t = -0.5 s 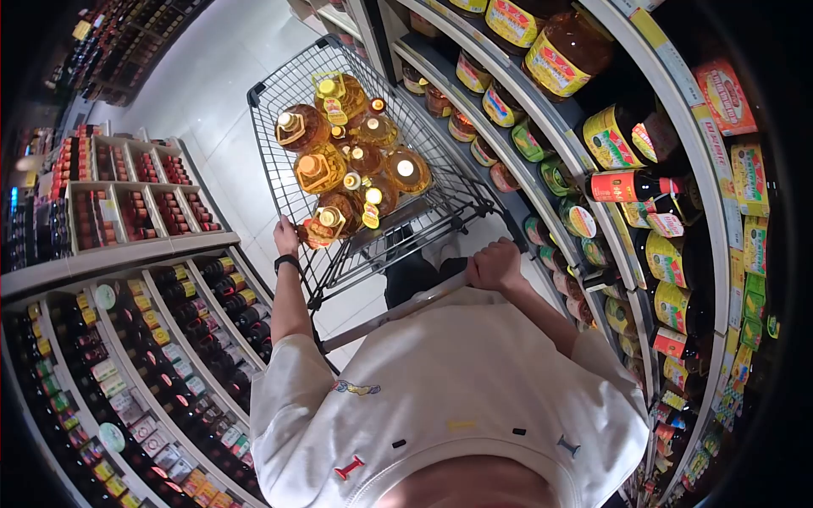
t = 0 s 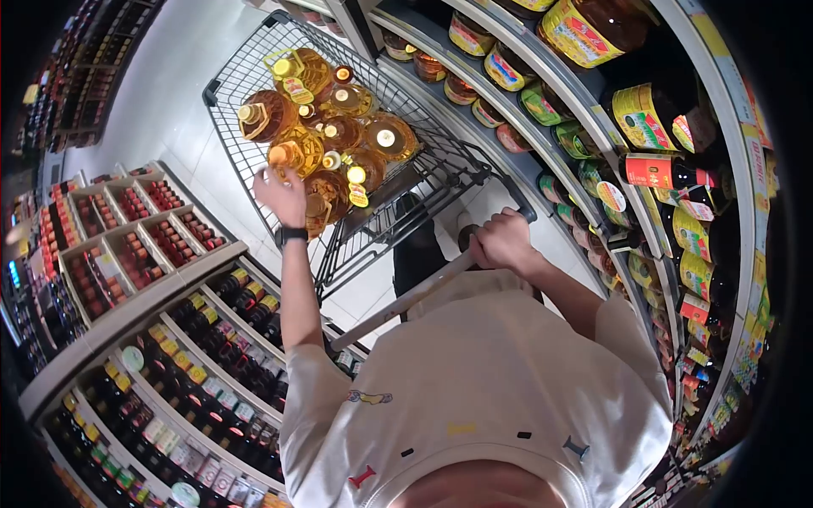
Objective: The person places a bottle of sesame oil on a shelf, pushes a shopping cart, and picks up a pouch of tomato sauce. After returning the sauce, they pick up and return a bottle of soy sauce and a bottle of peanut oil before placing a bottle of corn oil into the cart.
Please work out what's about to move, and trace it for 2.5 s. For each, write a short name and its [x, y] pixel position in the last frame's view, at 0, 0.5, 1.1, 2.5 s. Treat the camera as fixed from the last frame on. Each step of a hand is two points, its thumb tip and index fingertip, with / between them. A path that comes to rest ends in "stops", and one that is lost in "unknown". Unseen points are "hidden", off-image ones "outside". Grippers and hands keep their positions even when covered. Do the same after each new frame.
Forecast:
wire shopping cart: [343, 159] [329, 139] [327, 140] [256, 97]
large yellow oil bottle with yellow cap: [301, 74] [294, 61] [293, 63] [267, 54]
left hand: [287, 169]/[273, 162] [278, 71]/[283, 50] [280, 67]/[281, 54] [264, 79]/[272, 72]
right hand: [476, 241]/[487, 242] [460, 232]/[472, 233] [461, 233]/[473, 234] [261, 56]/[270, 45]

